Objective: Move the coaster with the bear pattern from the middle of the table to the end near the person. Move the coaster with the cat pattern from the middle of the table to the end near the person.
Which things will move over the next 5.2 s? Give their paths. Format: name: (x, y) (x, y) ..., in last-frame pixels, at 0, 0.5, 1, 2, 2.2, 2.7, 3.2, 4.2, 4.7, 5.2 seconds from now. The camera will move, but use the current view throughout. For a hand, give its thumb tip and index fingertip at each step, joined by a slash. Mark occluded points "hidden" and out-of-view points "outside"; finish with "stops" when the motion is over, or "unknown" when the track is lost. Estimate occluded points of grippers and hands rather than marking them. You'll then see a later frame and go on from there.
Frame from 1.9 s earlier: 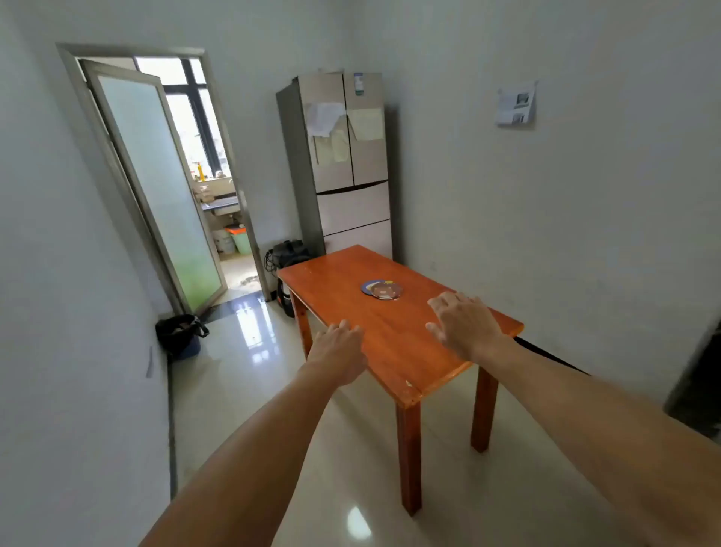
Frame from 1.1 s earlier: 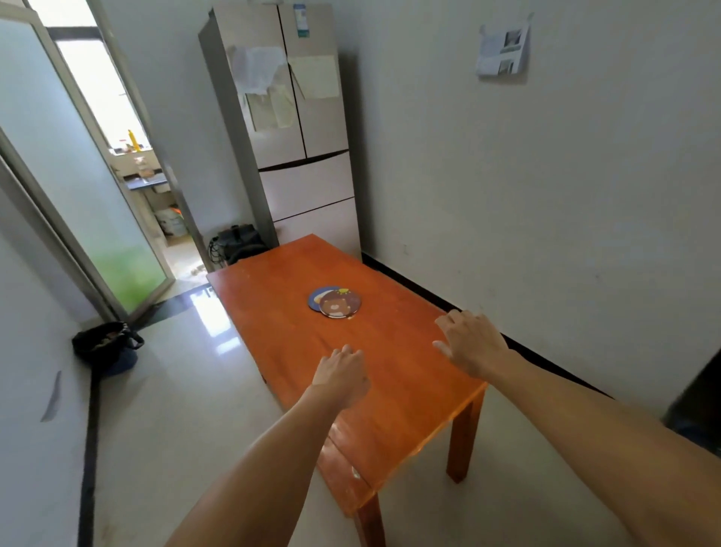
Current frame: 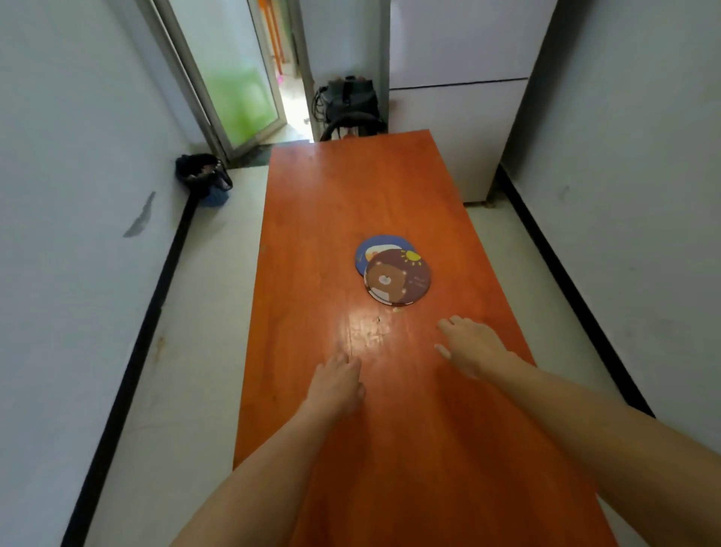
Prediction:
brown coaster with bear and sun: (398, 276) (395, 275) (401, 273) (418, 507) (420, 522) (418, 520) (421, 514) stops
left hand: (361, 381)/(358, 362) (370, 370)/(357, 347) (372, 375)/(358, 349) (353, 533)/(333, 501) (360, 528)/(338, 494) (361, 525)/(336, 488) (361, 528)/(337, 489) outside (11, 377)/(14, 376) (152, 239)/(154, 239)
right hand: (436, 344)/(442, 328) (408, 283)/(419, 270) (417, 271)/(422, 265) (445, 473)/(437, 477) (445, 485)/(437, 491) (434, 513)/(431, 457) (429, 508)/(433, 441) (65, 492)/(85, 452) (136, 346)/(153, 328) (234, 251)/(250, 245)

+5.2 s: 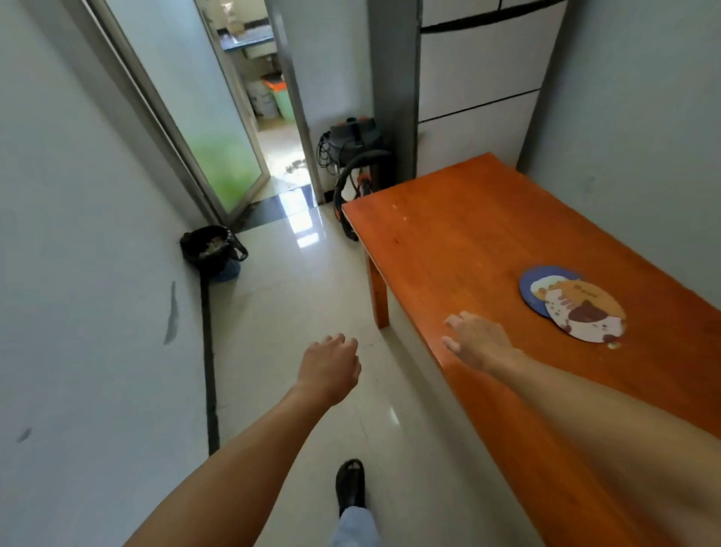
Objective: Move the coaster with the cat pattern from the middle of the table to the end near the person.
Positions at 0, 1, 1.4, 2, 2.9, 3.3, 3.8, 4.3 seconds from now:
orange coaster with cats: (586, 310) (586, 310) (584, 316) (514, 311) (460, 332) stops
left hand: (357, 353)/(350, 351) (460, 286)/(464, 281) (454, 301)/(462, 282) (445, 300)/(455, 286) (452, 293)/(463, 283) (441, 282)/(449, 279) (344, 192)/(343, 193) (288, 136)/(291, 139)
right hand: (441, 335)/(446, 322) (586, 309)/(620, 315) (599, 321)/(625, 332) (538, 337)/(538, 328) (484, 352)/(485, 357) (487, 306)/(496, 305) (391, 187)/(399, 185) (333, 145)/(339, 145)

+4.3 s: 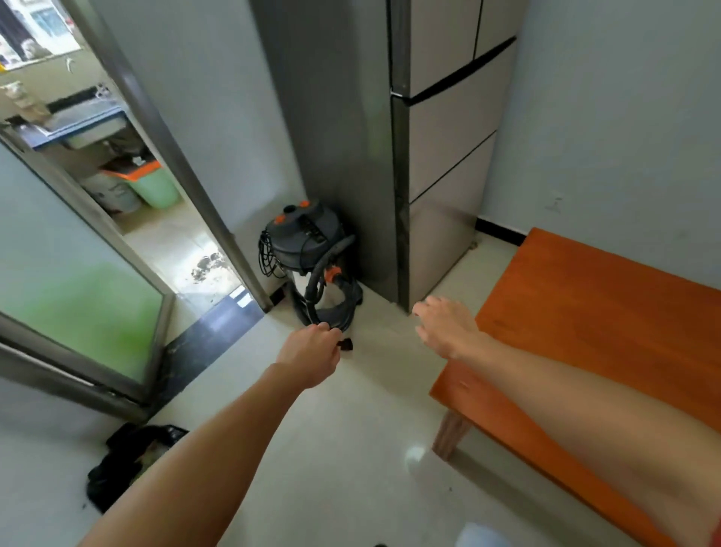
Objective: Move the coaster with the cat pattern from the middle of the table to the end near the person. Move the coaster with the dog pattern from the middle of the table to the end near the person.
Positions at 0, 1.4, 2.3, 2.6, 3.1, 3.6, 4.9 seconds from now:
blue coaster with dog: outside outside outside outside outside (719, 369) (519, 321)
left hand: (340, 340)/(337, 337) (493, 208)/(494, 211) (648, 311)/(675, 318) (639, 316)/(669, 324) (634, 318)/(667, 325) (638, 315)/(670, 320) (534, 289)/(543, 295)
right hand: (418, 322)/(418, 313) (540, 264)/(555, 266) outside outside outside outside (521, 326)/(525, 339)

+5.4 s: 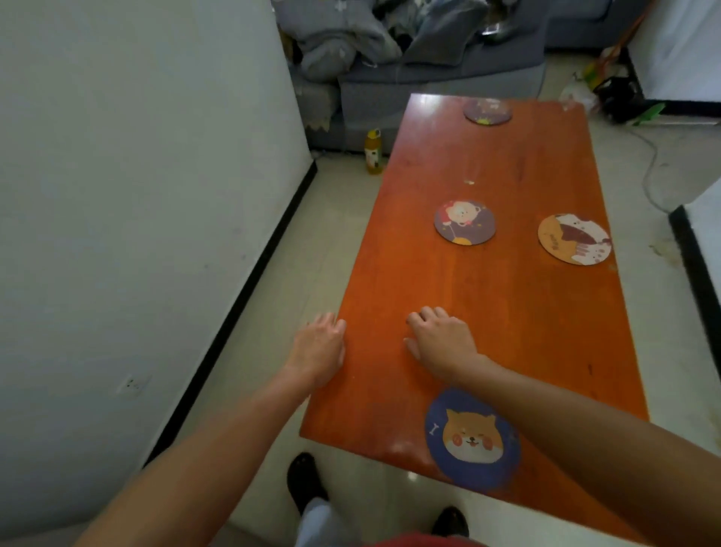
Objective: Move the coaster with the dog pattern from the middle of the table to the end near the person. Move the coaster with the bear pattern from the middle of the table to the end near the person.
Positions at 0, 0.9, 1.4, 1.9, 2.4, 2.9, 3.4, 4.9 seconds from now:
purple coaster with bear and balloon: (464, 222) (464, 222) (464, 222) (464, 222) (464, 222) (464, 222) (464, 221) (407, 206)
left hand: (340, 337)/(341, 331) (178, 210)/(180, 210) (256, 125)/(259, 127) (345, 103)/(348, 106) (410, 140)/(414, 145) (423, 173)/(440, 174) stops
right hand: (405, 336)/(411, 321) (238, 209)/(250, 203) (311, 142)/(321, 141) (389, 138)/(399, 142) (429, 194)/(436, 203) (461, 225)/(475, 254) (458, 229)/(454, 234) (410, 216)/(416, 222)

